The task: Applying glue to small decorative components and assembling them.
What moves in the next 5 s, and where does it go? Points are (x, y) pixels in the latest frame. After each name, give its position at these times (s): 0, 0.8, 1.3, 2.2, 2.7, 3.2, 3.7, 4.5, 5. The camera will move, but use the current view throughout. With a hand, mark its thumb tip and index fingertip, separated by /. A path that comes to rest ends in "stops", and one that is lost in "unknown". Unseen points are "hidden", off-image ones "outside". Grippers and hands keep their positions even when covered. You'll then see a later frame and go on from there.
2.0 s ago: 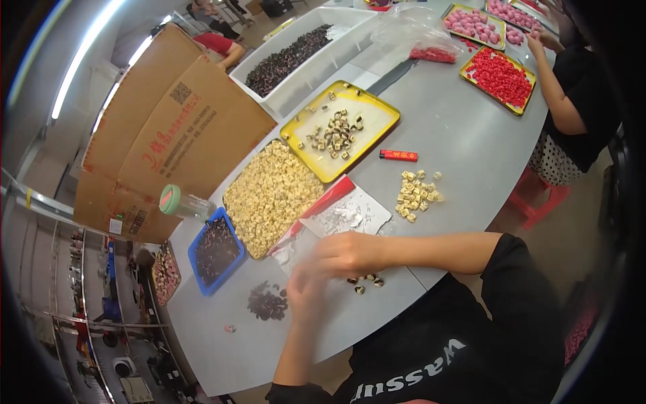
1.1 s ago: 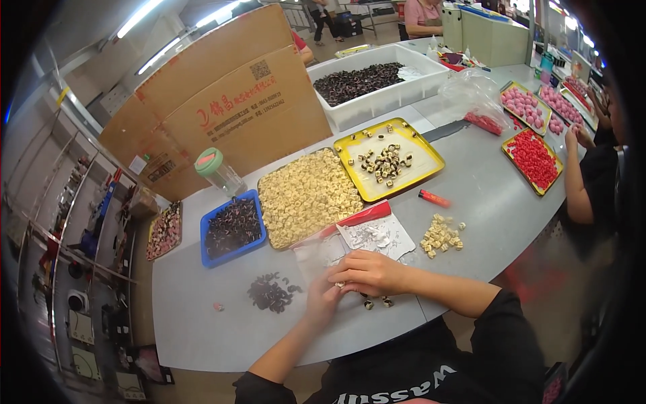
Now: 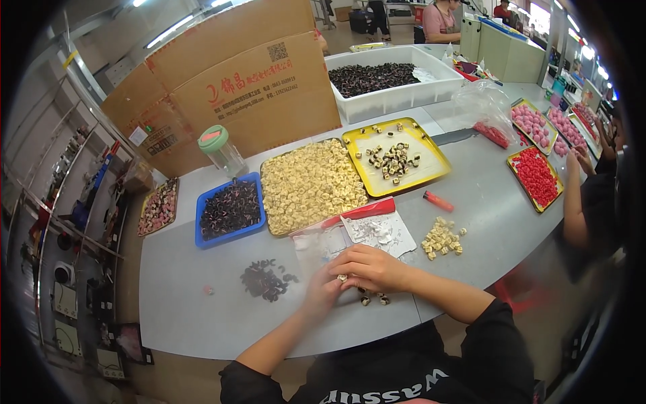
left hand: (341, 281)/(352, 259) (346, 287)/(357, 266) (346, 290)/(360, 266) (346, 285)/(335, 274) (351, 288)/(341, 278) (351, 290)/(345, 271) (339, 284)/(352, 263) (339, 285)/(353, 265) (339, 285)/(355, 273)

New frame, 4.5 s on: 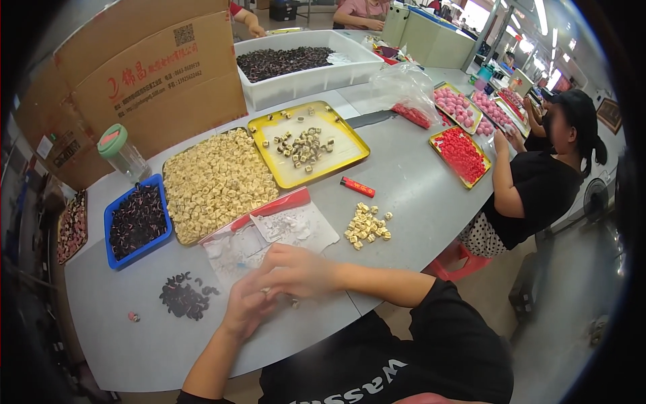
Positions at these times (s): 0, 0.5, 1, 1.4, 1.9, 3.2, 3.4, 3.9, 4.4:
cream cube bead with black band: (265, 290) (268, 294) (272, 302) (272, 304) (271, 301) (265, 285) (264, 289) (275, 276) (272, 278)
left hand: (263, 295)/(274, 268) (263, 296)/(278, 276) (265, 304)/(283, 281) (265, 305)/(285, 280) (268, 299)/(279, 281) (263, 286)/(272, 262) (262, 291)/(272, 269) (264, 279)/(280, 264) (271, 288)/(267, 271)
right hand: (273, 294)/(259, 287) (275, 293)/(261, 288) (277, 302)/(265, 296) (283, 299)/(267, 296) (282, 297)/(266, 294) (270, 292)/(260, 280) (270, 296)/(259, 284) (276, 283)/(264, 271) (274, 288)/(260, 274)

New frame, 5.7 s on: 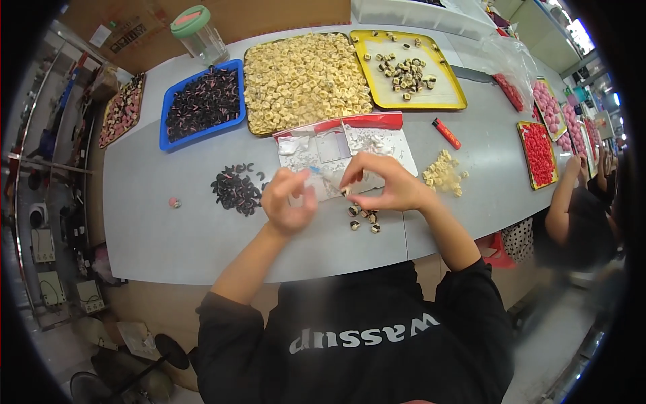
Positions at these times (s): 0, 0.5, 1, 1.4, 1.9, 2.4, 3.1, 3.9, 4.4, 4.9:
cream cube bead with black band: (346, 191) (355, 210) (342, 213) stops
translucent glue bottle with blue tip: (334, 179) (334, 179) (341, 176) (343, 180) (343, 178) (344, 178) (358, 140) (394, 111) (388, 127) (381, 138)
small black C-shaped piece: hidden hidden hidden hidden hidden hidden (241, 172) (332, 167) (340, 170) (333, 171)
left hand: (318, 188)/(312, 177) (287, 175)/(277, 165) (207, 181)/(205, 175) (235, 226)/(232, 213) (235, 222)/(233, 210) (240, 179)/(240, 168) (248, 172)/(247, 166) (326, 175)/(328, 167) (339, 180)/(336, 167) (336, 178)/(329, 160)
right hand: (354, 201)/(351, 186) (347, 215)/(346, 206) (347, 200)/(340, 180) (349, 198)/(341, 178) (349, 193)/(341, 176) (347, 192)/(339, 175) (360, 160)/(359, 136) (399, 117)/(398, 99) (406, 119)/(380, 116) (394, 127)/(376, 127)

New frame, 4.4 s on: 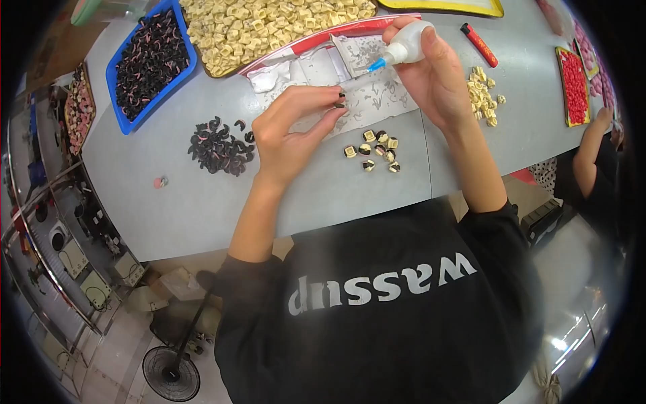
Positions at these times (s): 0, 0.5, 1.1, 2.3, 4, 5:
translucent glue bottle with blue tip: (407, 43) (397, 58) (392, 60) (391, 61) hidden (393, 62)
left hand: (341, 111)/(334, 98) (336, 110)/(322, 91) (336, 108)/(309, 79) (335, 108)/(311, 79) (338, 110)/(315, 82) unknown
right hand: (434, 32)/(389, 21) (414, 39)/(385, 36) (399, 49)/(376, 42) (393, 53)/(378, 44) unknown

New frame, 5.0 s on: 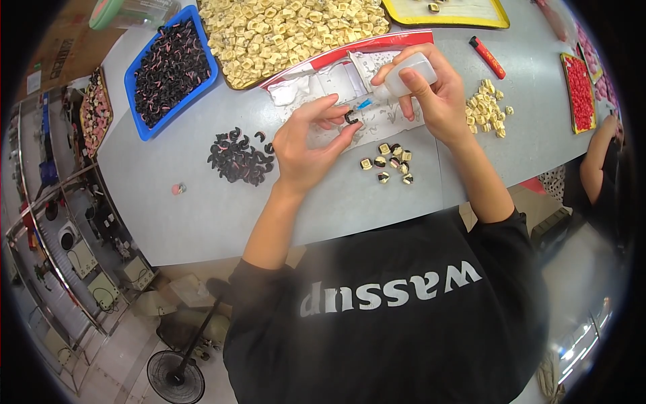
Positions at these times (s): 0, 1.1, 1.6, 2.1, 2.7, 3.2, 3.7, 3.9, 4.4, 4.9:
translucent glue bottle with blue tip: (407, 78) (410, 75) (407, 77) (421, 76) (381, 107) (387, 110) (390, 111) (383, 116) stops
small black C-shaped piece: hidden (349, 116) (350, 118) (334, 105) (315, 92) (322, 93) (328, 88) (328, 91) (327, 96) (322, 100)
right hand: (405, 71)/(396, 60) (407, 68)/(398, 60) (404, 72)/(396, 63) (421, 67)/(423, 49) (380, 117)/(386, 100) (387, 119)/(393, 102) (411, 116)/(417, 98) (462, 121)/(475, 105) (471, 124)/(479, 113) (480, 127)/(487, 122)

